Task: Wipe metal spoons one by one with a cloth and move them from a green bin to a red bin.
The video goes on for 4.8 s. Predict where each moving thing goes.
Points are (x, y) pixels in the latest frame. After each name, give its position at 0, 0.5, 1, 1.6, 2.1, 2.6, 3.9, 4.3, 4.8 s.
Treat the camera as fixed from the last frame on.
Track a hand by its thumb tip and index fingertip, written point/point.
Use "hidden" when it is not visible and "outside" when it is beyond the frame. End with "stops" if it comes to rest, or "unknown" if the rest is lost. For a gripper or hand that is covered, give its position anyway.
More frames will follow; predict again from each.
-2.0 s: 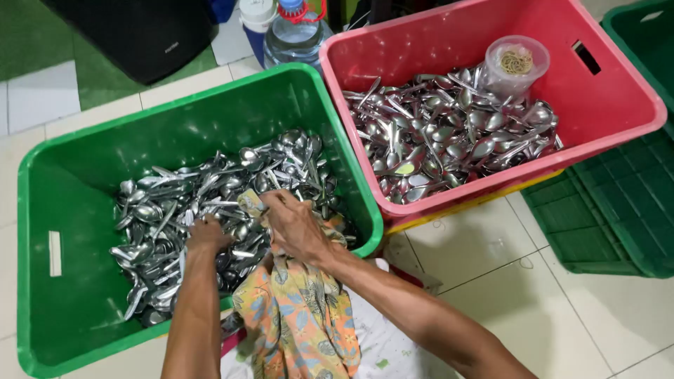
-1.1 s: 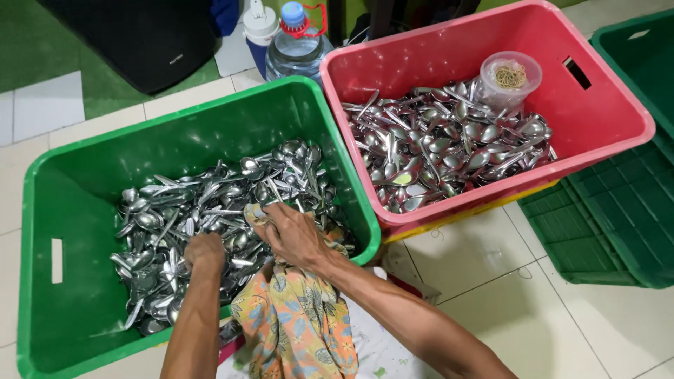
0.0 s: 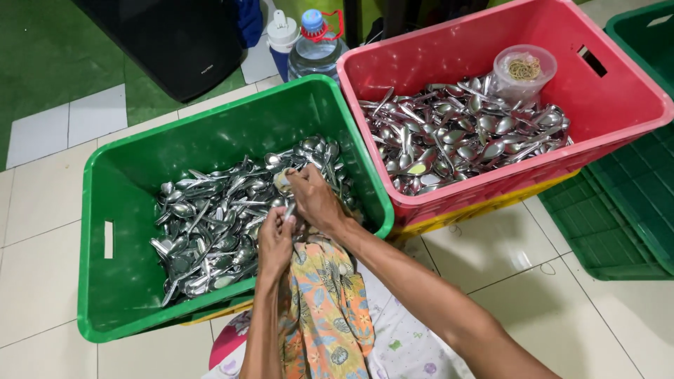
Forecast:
metal spoon: (289, 208) (298, 191) (311, 189) (312, 185) (300, 193) (277, 214) (275, 220) (283, 206) (287, 206)
left hand: (291, 221)/(295, 215) (290, 216)/(293, 210) (324, 213)/(290, 200) (310, 230)/(309, 224) (307, 212)/(305, 211) (277, 214)/(275, 194) (266, 213)/(278, 207) (272, 208)/(291, 224) (286, 223)/(298, 216)
right hand: (294, 185)/(286, 183) (321, 168)/(317, 164) (309, 173)/(309, 184) (312, 171)/(313, 182) (292, 184)/(304, 197) (288, 204)/(278, 195) (285, 210)/(284, 207) (292, 194)/(290, 197) (293, 188)/(295, 189)

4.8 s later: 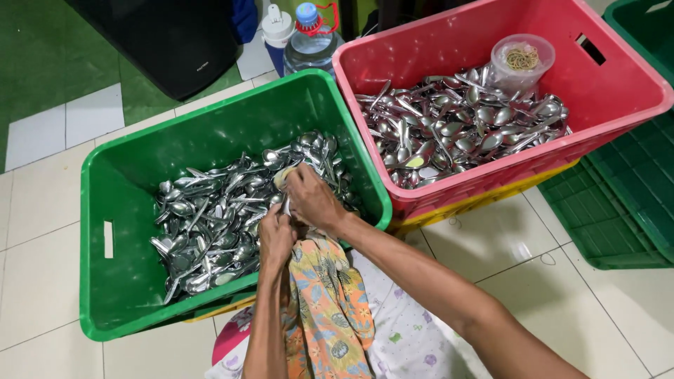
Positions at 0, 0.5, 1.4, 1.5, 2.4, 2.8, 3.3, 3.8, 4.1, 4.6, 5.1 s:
metal spoon: (285, 203) (279, 199) (293, 201) (284, 209) (277, 194) (291, 197) (289, 196) (287, 205) (277, 204) (275, 207) (267, 210)
left hand: (285, 220)/(297, 213) (283, 220)/(291, 207) (305, 216)/(301, 213) (299, 214)/(297, 216) (280, 203)/(286, 215) (284, 203)/(293, 218) (282, 205)/(292, 216) (249, 209)/(280, 207) (271, 206)/(282, 198) (279, 206)/(281, 194) (249, 202)/(272, 194)
right hand: (291, 185)/(292, 185) (287, 200)/(287, 191) (308, 170)/(304, 170) (289, 197)/(284, 192) (323, 175)/(309, 179) (300, 186)/(294, 186) (307, 176)/(298, 173) (297, 201)/(289, 197) (289, 219)/(286, 220) (285, 193)/(274, 181) (284, 221)/(278, 211)

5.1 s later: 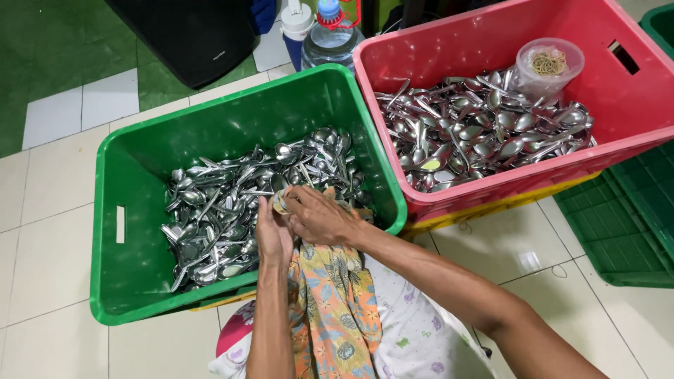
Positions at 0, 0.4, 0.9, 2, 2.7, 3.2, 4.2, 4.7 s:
orange patterned cloth: (331, 286) (328, 286) (326, 288) (325, 251) (303, 221) (323, 219) (313, 238) (322, 248)
left hand: (259, 197)/(283, 190) (269, 196)/(276, 193) (274, 196)/(275, 194) (290, 145)/(305, 147) (216, 107)/(228, 117) (314, 140)/(319, 126) (227, 226)/(231, 226) (208, 192)/(209, 181)
right hand: (294, 218)/(288, 207) (296, 216)/(299, 208) (294, 205)/(284, 195) (358, 128)/(339, 136) (359, 108)/(358, 97) (362, 66)/(337, 64) (320, 186)/(330, 158) (327, 182)/(338, 174)

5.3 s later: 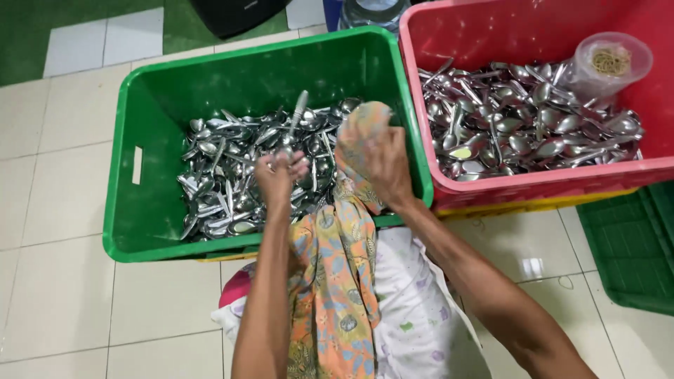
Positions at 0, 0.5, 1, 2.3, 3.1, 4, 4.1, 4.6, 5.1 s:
metal spoon: (294, 124) (306, 154) (324, 141) (375, 112) (327, 137) (330, 156) (330, 156) (338, 150) (321, 160)
left hand: (280, 156)/(275, 155) (289, 158)/(304, 160) (300, 165)/(310, 179) (326, 170)/(316, 206) (323, 176)/(329, 167) (322, 168)/(332, 175) stops
right hand: (368, 145)/(368, 136) (334, 133)/(329, 120) (346, 126)/(337, 127) (354, 122)/(355, 124) (332, 150)/(340, 163) (351, 139)/(351, 133) (343, 137)/(344, 135) (375, 123)/(381, 113) (328, 151)/(326, 142)

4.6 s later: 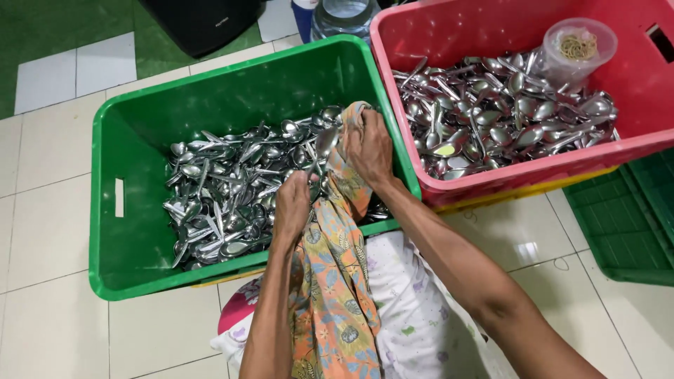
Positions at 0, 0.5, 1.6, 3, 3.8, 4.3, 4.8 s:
orange patterned cloth: (336, 251) (335, 262) (334, 259) (331, 273) (319, 280) (326, 257) (321, 258)
metal spoon: (320, 158) (303, 170) (323, 165) (268, 170) (420, 59) (528, 84) (528, 84)
left hand: (300, 177)/(317, 181) (301, 178)/(313, 179) (298, 165)/(290, 163) (263, 167)/(265, 154) (318, 95)/(321, 88) (268, 164)/(263, 164) (271, 172)/(271, 169)
right hand: (353, 128)/(358, 118) (309, 160)/(306, 152) (314, 145)/(323, 169) (291, 197)/(301, 189) (299, 227)/(308, 219) (310, 195)/(315, 191) (309, 207)/(312, 205)

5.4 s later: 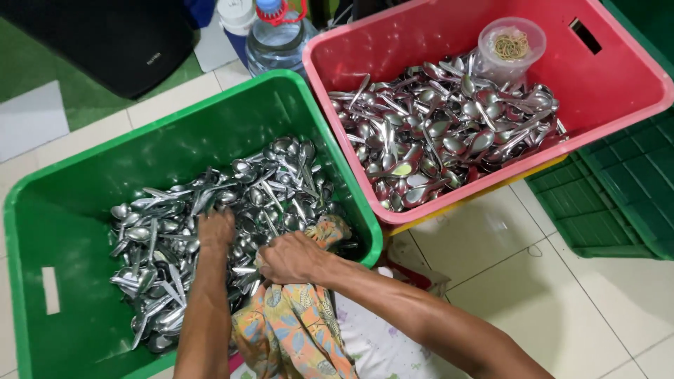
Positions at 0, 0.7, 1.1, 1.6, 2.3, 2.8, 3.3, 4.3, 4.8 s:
orange patterned cloth: (295, 312) (287, 320) (291, 316) (291, 307) (295, 310) (298, 295) (291, 310) (285, 317) (287, 320)
metal spoon: hidden hidden (254, 217) (262, 212) (255, 213) (261, 201) (260, 197) (250, 232) (247, 243)
left hand: (225, 218)/(225, 214) (222, 213)/(223, 206) (252, 224)/(267, 237) (254, 232)/(262, 247) (249, 228)/(262, 232) (247, 229)/(263, 234) (235, 217)/(237, 219) (215, 216)/(218, 209) (220, 267)/(227, 258)
right hand: (265, 269)/(275, 260) (269, 232)/(267, 221) (255, 199)/(261, 194) (271, 173)/(277, 183) (261, 189)/(266, 183) (299, 149)/(304, 154) (247, 190)/(257, 197) (254, 240)/(255, 239) (255, 207)/(262, 202)

